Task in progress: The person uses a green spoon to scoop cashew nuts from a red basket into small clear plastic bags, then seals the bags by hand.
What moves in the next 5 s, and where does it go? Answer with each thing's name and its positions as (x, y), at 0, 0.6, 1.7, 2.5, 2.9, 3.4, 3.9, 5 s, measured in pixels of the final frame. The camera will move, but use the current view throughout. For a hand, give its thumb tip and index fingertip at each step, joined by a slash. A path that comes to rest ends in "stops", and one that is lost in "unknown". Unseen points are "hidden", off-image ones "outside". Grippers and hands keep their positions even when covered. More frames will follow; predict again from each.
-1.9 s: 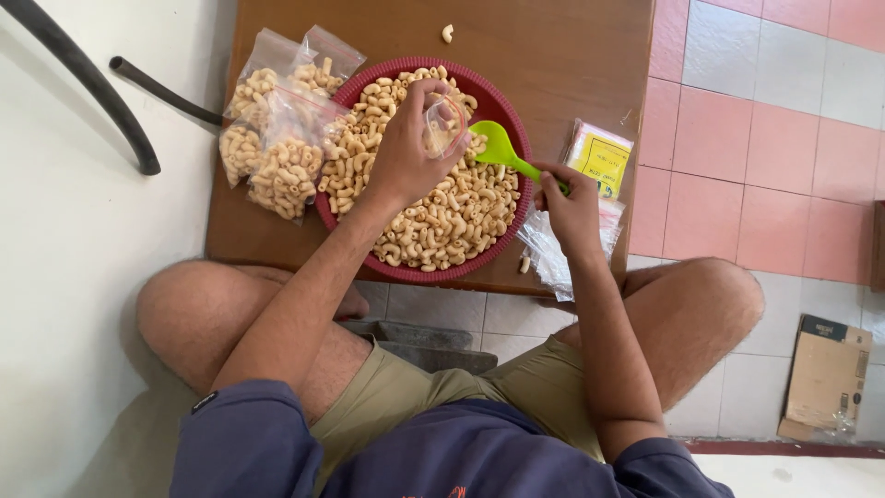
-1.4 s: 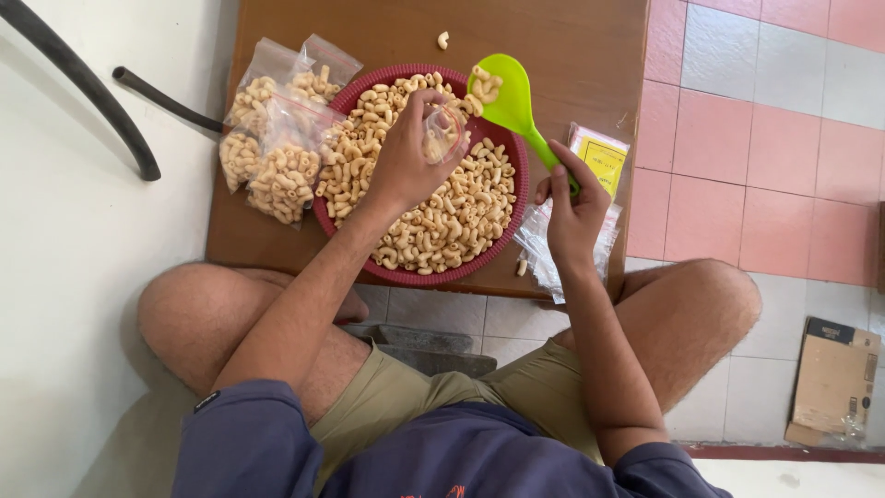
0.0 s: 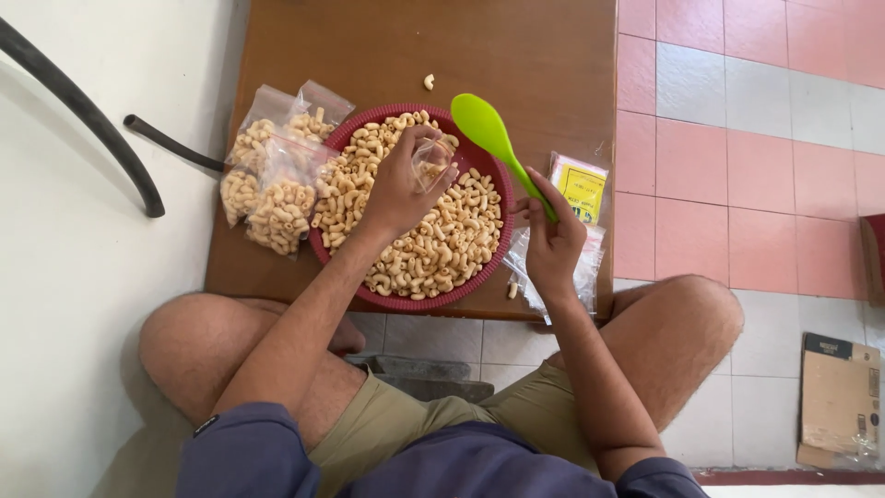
green plastic spoon: (501, 148) (483, 197) (489, 193) (496, 157) (476, 168) (499, 173) (484, 190) (472, 174)
right hand: (536, 201)/(533, 172) (506, 215)/(494, 199) (516, 209)/(503, 200) (540, 199)/(532, 177) (515, 214)/(512, 188) (518, 204)/(512, 185) (515, 205)/(504, 195) (515, 215)/(510, 196)

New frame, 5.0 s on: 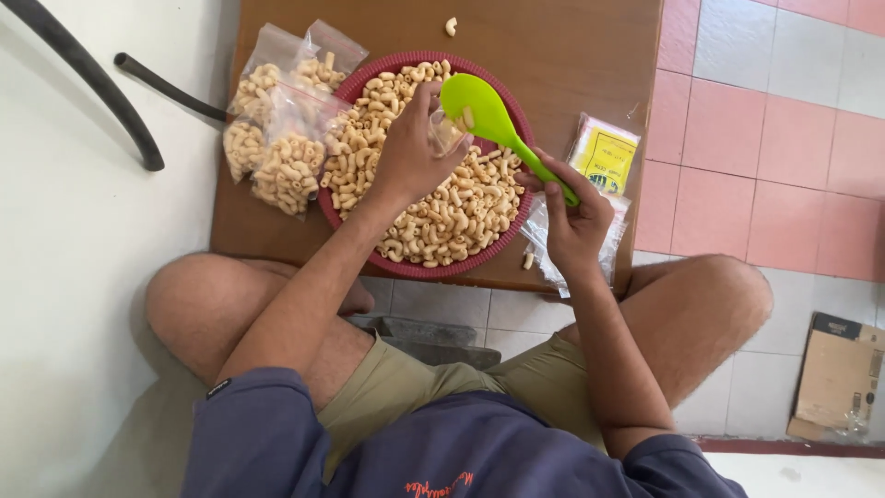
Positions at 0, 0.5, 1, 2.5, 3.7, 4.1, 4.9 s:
green plastic spoon: (503, 133) (530, 111) (504, 153) (506, 127) (520, 128) (515, 121) (524, 118)
right hand: (548, 181)/(544, 159) (567, 166)/(562, 140) (529, 175)/(519, 159) (549, 181)/(544, 157) (560, 163)/(547, 142) (559, 172)/(552, 146) (552, 167)/(550, 139)

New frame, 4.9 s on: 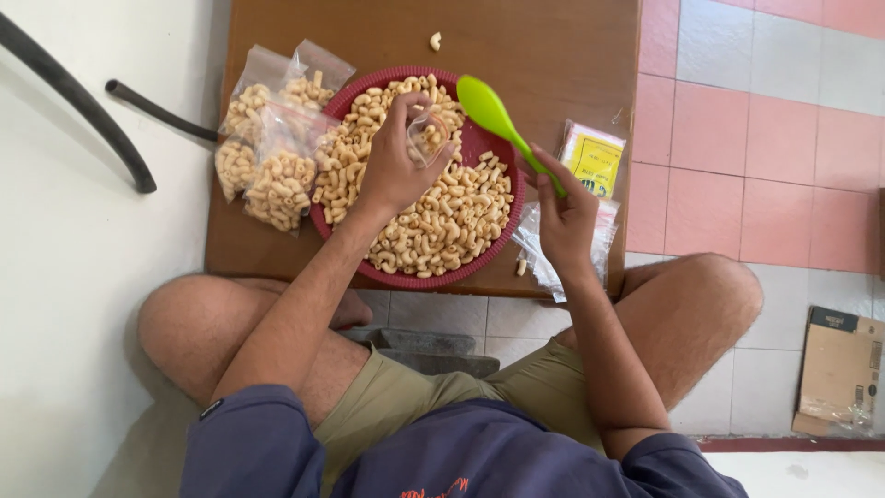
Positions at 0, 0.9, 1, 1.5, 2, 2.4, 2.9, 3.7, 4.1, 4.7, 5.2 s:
green plastic spoon: (507, 129) (496, 144) (504, 141) (476, 162) (471, 165) (488, 152) (473, 151) (496, 164) (489, 168) (456, 159) (503, 161)
small clear plastic bag of cashews: (427, 137) (411, 122) (406, 119) (398, 138) (402, 138) stops
left hand: (452, 145)/(429, 102) (433, 129)/(410, 92) (430, 126)/(405, 91) (421, 144)/(397, 105) (425, 146)/(409, 105) (426, 149)/(410, 112) (431, 159)/(407, 106) (421, 153)/(407, 104) stops
right hand: (537, 175)/(534, 148) (534, 173)/(524, 154) (529, 172)/(524, 153) (503, 188)/(498, 175) (506, 191)/(497, 177) (521, 190)/(513, 168) (518, 208)/(505, 178) (514, 195)/(507, 174) (530, 201)/(522, 186) (497, 212)/(489, 186) (524, 190)/(524, 171)

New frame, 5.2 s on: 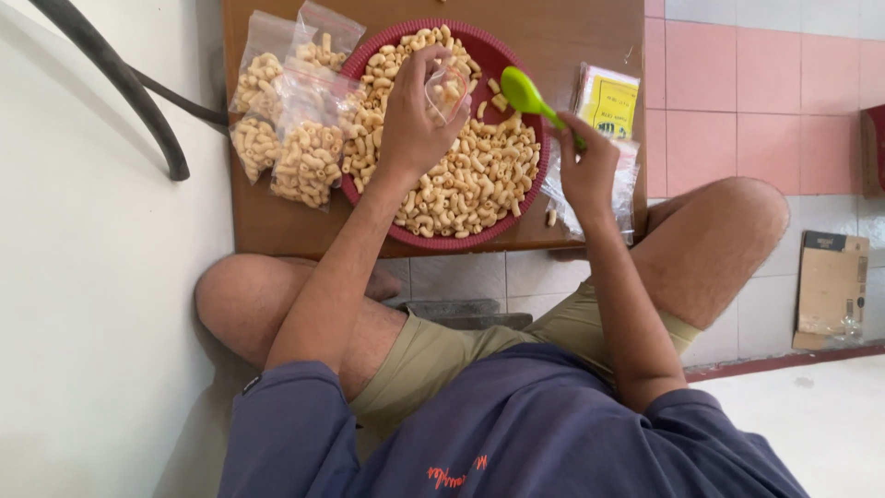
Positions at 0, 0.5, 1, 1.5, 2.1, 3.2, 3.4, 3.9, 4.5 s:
green plastic spoon: (536, 105) (519, 114) (524, 86) (540, 84) (525, 103) (513, 94) (514, 94) (523, 104) (540, 85)
right hand: (561, 133)/(560, 113) (561, 134)/(548, 125) (571, 135)/(565, 107) (572, 121)/(563, 98) (572, 134)/(559, 119) (570, 149)/(562, 124) (570, 149)/(561, 125) (545, 133)/(544, 116) (587, 129)/(575, 110)

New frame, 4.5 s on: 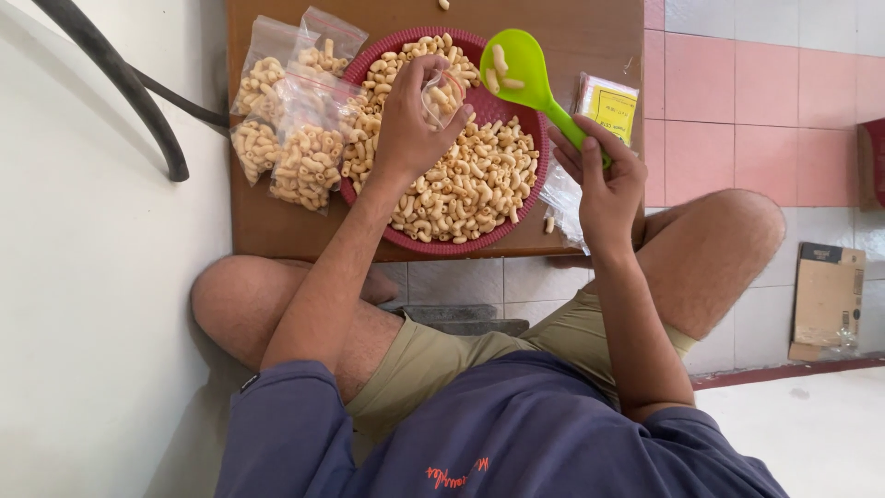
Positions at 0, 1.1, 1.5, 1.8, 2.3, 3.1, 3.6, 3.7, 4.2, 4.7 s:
green plastic spoon: (539, 94) (530, 98) (503, 125) (527, 109) (535, 97) (523, 88) (523, 114) (521, 112) (534, 125) (534, 125)
small clear plastic bag of cashews: (442, 98) (440, 98) (439, 90) (442, 94) (441, 94) (438, 89) (437, 86) (440, 86) (482, 137) (485, 153)
left hand: (467, 108)/(446, 68) (468, 107)/(439, 71) (466, 106)/(435, 59) (467, 109)/(437, 61) (467, 108)/(437, 58) (460, 99)/(435, 53) (443, 92)/(450, 62) (447, 95)/(455, 64) (497, 175)/(484, 73) (490, 158)/(483, 75)
right hand: (585, 138)/(573, 119) (560, 139)/(558, 114) (537, 146)/(525, 136) (567, 142)/(556, 125) (580, 132)/(569, 116) (574, 140)/(565, 113) (548, 148)/(543, 125) (539, 153)/(539, 126) (463, 179)/(492, 108) (471, 192)/(459, 154)

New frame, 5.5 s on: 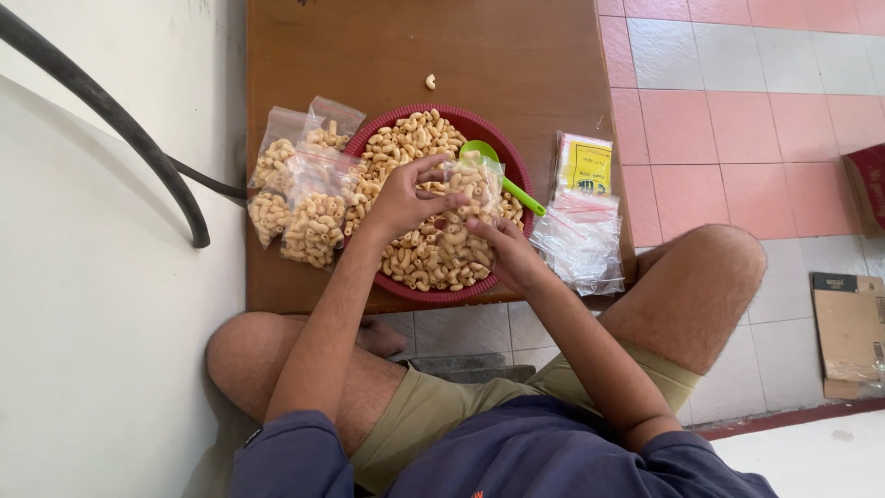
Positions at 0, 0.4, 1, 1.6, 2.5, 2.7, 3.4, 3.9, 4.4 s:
right hand: (462, 215)/(463, 225) (462, 203)/(468, 220) (472, 198)/(458, 224) (477, 197)/(459, 209) (478, 189)/(464, 210) (480, 188)/(463, 211) (481, 189)/(472, 189) (472, 192)/(470, 192) (464, 192)/(459, 200)

